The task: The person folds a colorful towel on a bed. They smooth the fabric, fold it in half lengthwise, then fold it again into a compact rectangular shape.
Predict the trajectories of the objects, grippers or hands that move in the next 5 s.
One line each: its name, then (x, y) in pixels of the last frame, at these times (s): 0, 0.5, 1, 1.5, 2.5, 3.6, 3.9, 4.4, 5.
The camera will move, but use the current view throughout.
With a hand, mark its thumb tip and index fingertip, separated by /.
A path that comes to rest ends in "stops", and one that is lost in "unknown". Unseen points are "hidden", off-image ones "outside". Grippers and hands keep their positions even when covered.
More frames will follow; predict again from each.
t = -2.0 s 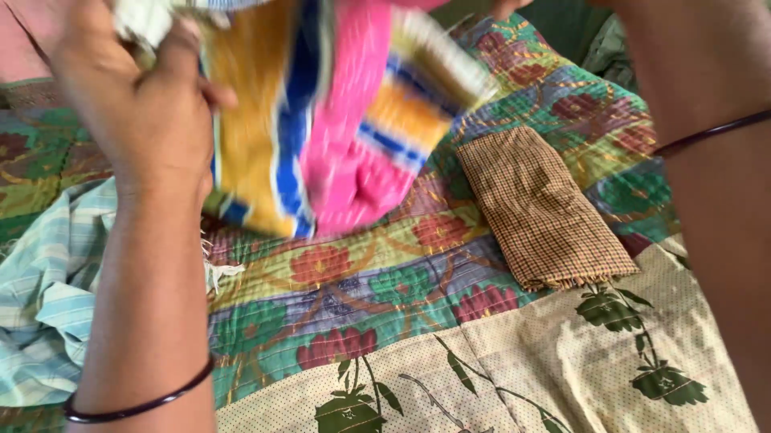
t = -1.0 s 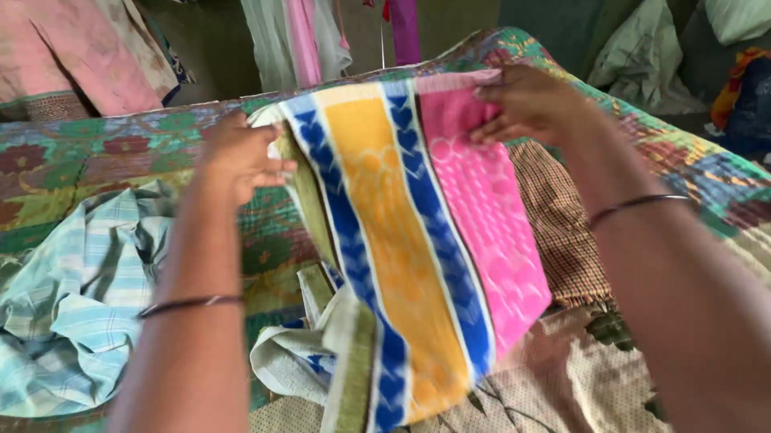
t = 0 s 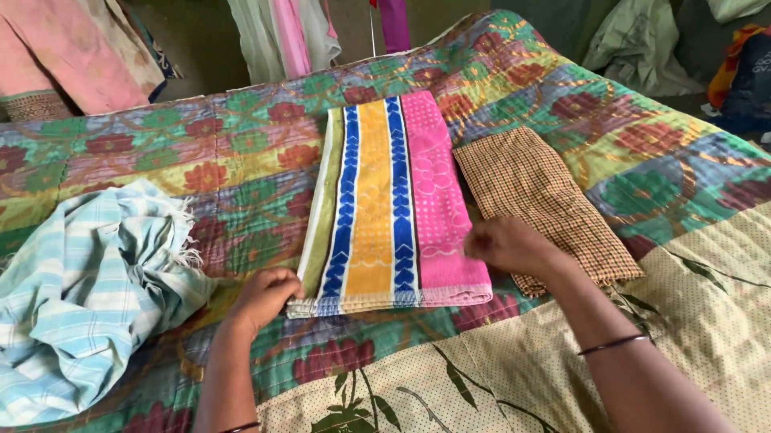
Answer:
colorful striped towel: (388, 202) (382, 204) (384, 201) (388, 200) (384, 228) (378, 213) (384, 210) (384, 208) (375, 212)
left hand: (299, 286)/(300, 291) (392, 302)/(371, 266) (374, 329)/(364, 272) (329, 316)/(346, 286) (291, 269)/(292, 247) (312, 277)/(318, 248) (314, 275)/(308, 238) (315, 272)/(312, 252) (278, 263)/(282, 250)
right hand: (469, 257)/(472, 252) (408, 308)/(404, 269) (434, 329)/(412, 277) (435, 316)/(413, 272) (481, 260)/(469, 241) (473, 238)/(460, 230) (465, 239)/(456, 222) (463, 240)/(453, 227) (471, 231)/(465, 228)

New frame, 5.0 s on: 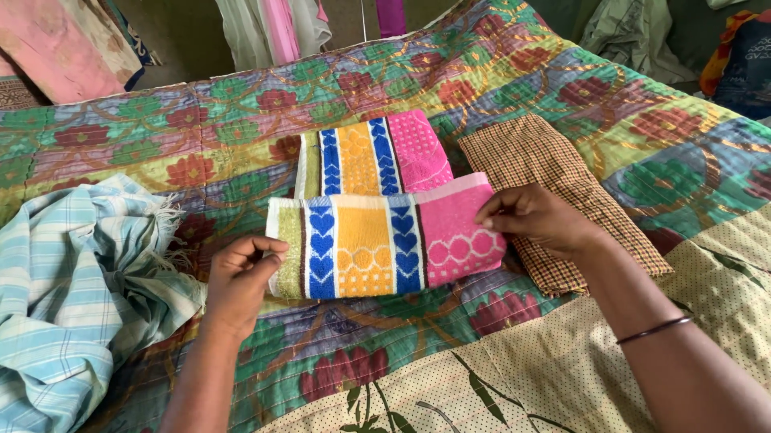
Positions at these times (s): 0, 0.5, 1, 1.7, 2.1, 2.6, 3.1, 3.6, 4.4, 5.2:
colorful striped towel: (385, 207) (386, 216) (383, 212) (382, 212) (382, 213) (373, 216) (363, 227) (369, 229) (404, 200) (399, 192)
left hand: (283, 261)/(288, 248) (299, 281)/(298, 268) (370, 268)/(354, 233) (382, 300)/(362, 247) (370, 322)/(362, 260) (280, 288)/(312, 268) (361, 341)/(373, 276) (371, 312)/(389, 283) (330, 246)/(303, 223) (349, 252)/(322, 214)
right hand: (487, 226)/(479, 223) (480, 257)/(482, 256) (419, 272)/(416, 239) (428, 289)/(429, 238) (437, 317)/(424, 250) (435, 309)/(422, 280) (444, 242)/(442, 215) (428, 200)/(428, 175) (508, 184)/(522, 156) (511, 171)/(539, 144)

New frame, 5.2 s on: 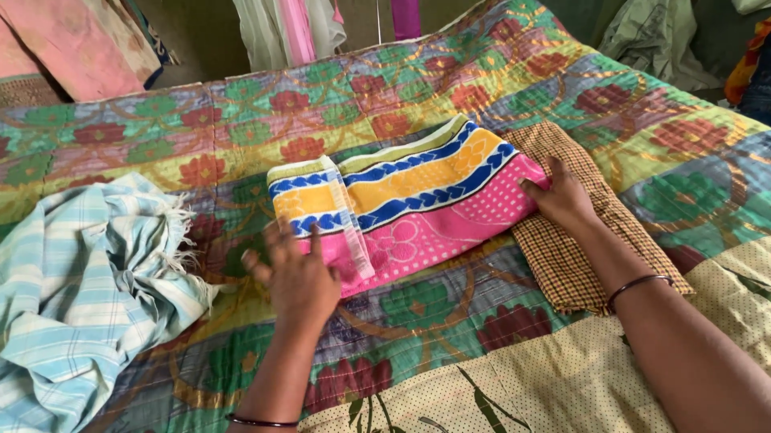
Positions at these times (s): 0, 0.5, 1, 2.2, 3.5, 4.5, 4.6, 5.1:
colorful striped towel: (404, 204) (420, 210) (421, 208) (425, 223) (369, 226) (362, 235) stops
left hand: (350, 268)/(322, 227) (354, 283)/(366, 259) (346, 295)/(341, 291) (439, 312)/(431, 265) (417, 283)/(400, 247) (392, 182)/(361, 164) (393, 189)/(365, 161) (390, 195)/(389, 164)
right hand: (521, 184)/(551, 155) (540, 208)/(549, 201) (555, 193)/(555, 196) (541, 174)/(537, 185) (416, 268)/(408, 226) (412, 274)/(406, 235) stops

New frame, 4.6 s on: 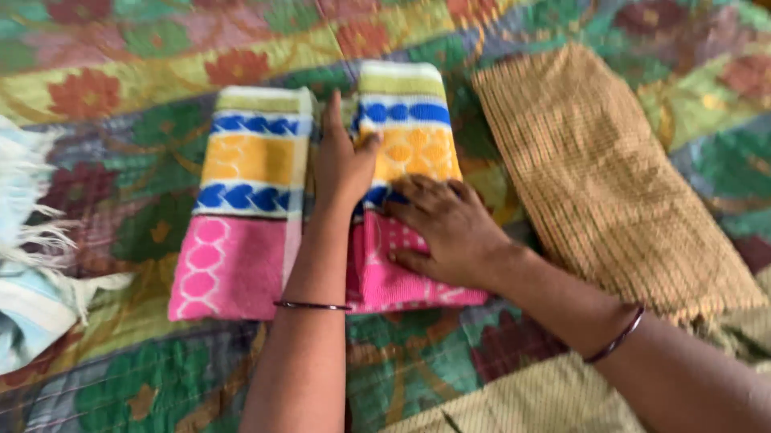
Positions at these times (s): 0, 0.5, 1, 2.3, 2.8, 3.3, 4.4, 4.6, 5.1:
colorful striped towel: (331, 198) (325, 195) (321, 199) (399, 208) (386, 204) (408, 201) (388, 198) (388, 199) (369, 200)
left hand: (375, 139)/(337, 95) (370, 147)/(370, 102) (434, 158)/(399, 121) (521, 224)/(496, 168) (469, 210)/(458, 190) (294, 228)/(284, 214) (241, 234)/(211, 188) (244, 232)/(214, 188) (246, 233)/(201, 178)
right hand: (394, 261)/(390, 207) (394, 262)/(386, 213) (382, 286)/(383, 225) (556, 129)/(565, 91) (475, 183)/(477, 147) (482, 192)/(485, 149) (266, 223)/(278, 169) (296, 205)/(303, 168) (527, 102)/(539, 81)

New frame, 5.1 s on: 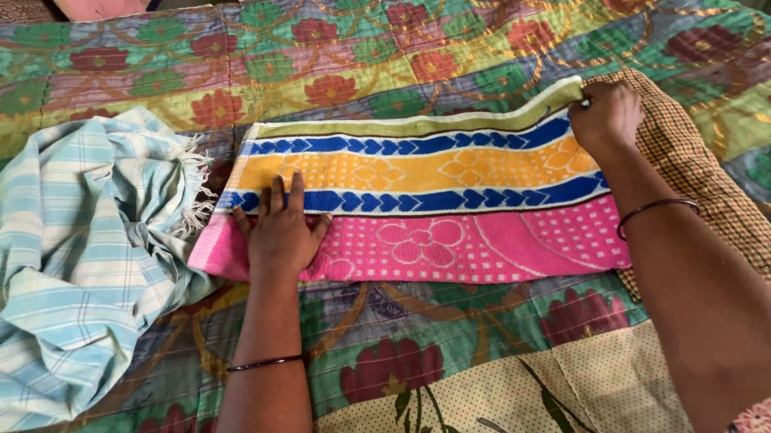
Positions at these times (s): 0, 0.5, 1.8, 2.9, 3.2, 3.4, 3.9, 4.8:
colorful striped towel: (428, 192) (445, 211) (426, 286) (411, 263) (419, 254) (415, 274) (414, 265) (413, 252)
left hand: (328, 217)/(295, 172) (316, 225)/(330, 163) outside/(192, 400) (134, 350)/(140, 305) (164, 310)/(160, 282) (332, 339)/(320, 290) (376, 376)/(358, 303) (239, 337)/(239, 303)
right hand: (572, 105)/(583, 86) (603, 313)/(565, 296) (753, 305)/(690, 291) (686, 250)/(681, 248) (708, 245)/(720, 236) (661, 292)/(658, 268) (561, 335)/(563, 278) (665, 279)/(685, 238)

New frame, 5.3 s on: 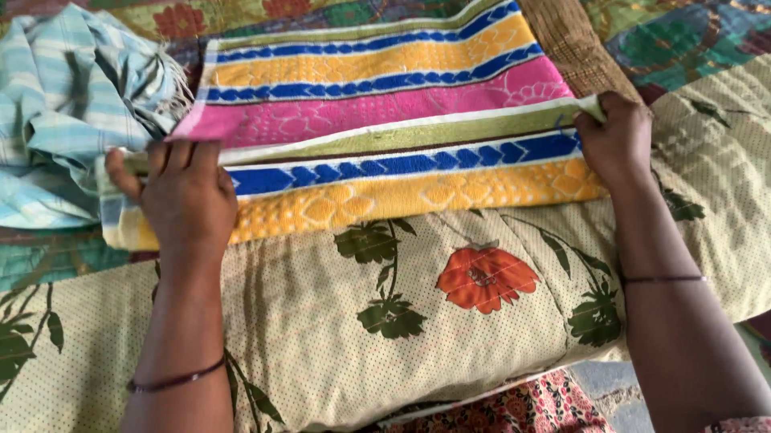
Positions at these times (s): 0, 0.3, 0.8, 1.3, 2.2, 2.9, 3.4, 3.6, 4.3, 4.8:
colorful striped towel: (367, 125) (367, 129) (368, 131) (365, 124) (378, 123) (367, 127) (377, 116) (385, 102) (382, 92) (376, 98)
left hand: (209, 168)/(213, 160) (291, 190)/(286, 168) (356, 180)/(345, 153) (369, 183)/(341, 155) (251, 181)/(220, 157) (273, 251)/(265, 179) (197, 210)/(196, 177) (187, 172)/(163, 154) (213, 112)/(191, 93) (345, 130)/(320, 105)
right hand: (580, 116)/(591, 108) (537, 131)/(539, 118) (441, 168)/(443, 136) (432, 175)/(441, 144) (481, 165)/(498, 136) (489, 238)/(464, 173) (523, 198)/(512, 164) (566, 150)/(571, 135) (528, 70)/(545, 59) (440, 121)/(451, 86)

